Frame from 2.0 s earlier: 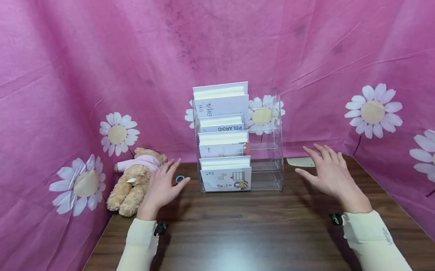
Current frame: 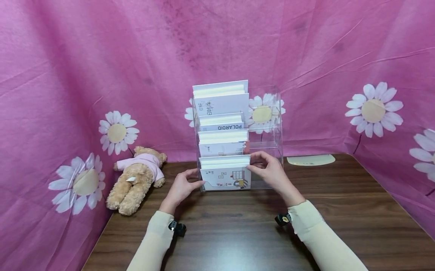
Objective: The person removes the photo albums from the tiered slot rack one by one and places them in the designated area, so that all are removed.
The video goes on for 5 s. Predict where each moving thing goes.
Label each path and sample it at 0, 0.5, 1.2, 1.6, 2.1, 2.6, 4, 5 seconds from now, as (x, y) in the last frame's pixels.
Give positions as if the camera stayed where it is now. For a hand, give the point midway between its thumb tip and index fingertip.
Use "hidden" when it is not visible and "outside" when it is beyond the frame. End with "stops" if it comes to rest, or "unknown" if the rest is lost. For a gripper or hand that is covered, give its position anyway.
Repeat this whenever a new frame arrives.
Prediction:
white photo album with yellow room illustration: (226, 175) (226, 175) (226, 175) (226, 176) (227, 175) (230, 172) (256, 162) (318, 166)
right hand: (253, 164) (252, 165) (253, 165) (252, 166) (255, 165) (257, 161) (290, 151) (361, 157)

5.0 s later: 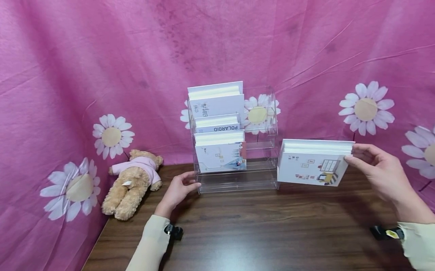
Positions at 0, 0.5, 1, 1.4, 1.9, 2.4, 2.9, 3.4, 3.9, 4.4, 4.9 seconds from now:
white photo album with yellow room illustration: (314, 165) (322, 175) (322, 182) (322, 184) (321, 183) (321, 183) (320, 182) (316, 182) (313, 181) stops
right hand: (355, 155) (364, 165) (361, 170) (360, 172) (358, 172) (357, 169) (353, 166) (348, 164) (339, 165) stops

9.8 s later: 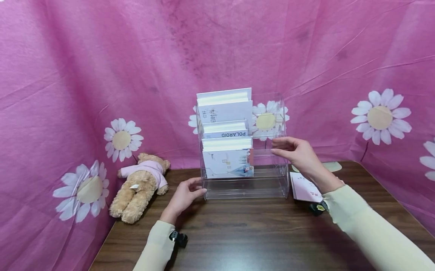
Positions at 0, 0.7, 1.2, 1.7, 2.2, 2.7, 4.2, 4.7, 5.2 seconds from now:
right hand: (277, 146) (264, 147) (259, 146) (256, 146) (255, 145) (255, 144) (257, 143) (259, 142) (261, 141)

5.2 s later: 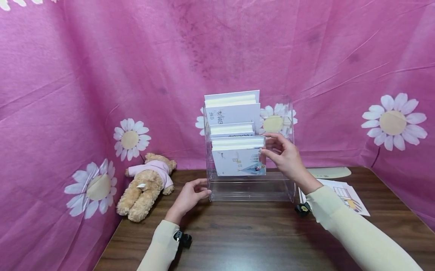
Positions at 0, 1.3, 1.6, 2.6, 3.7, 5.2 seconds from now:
white photo album with blue tent illustration: (239, 158) (244, 162) (244, 165) (245, 188) (241, 206) (239, 226)
right hand: (268, 143) (276, 148) (276, 152) (275, 173) (271, 192) (268, 207)

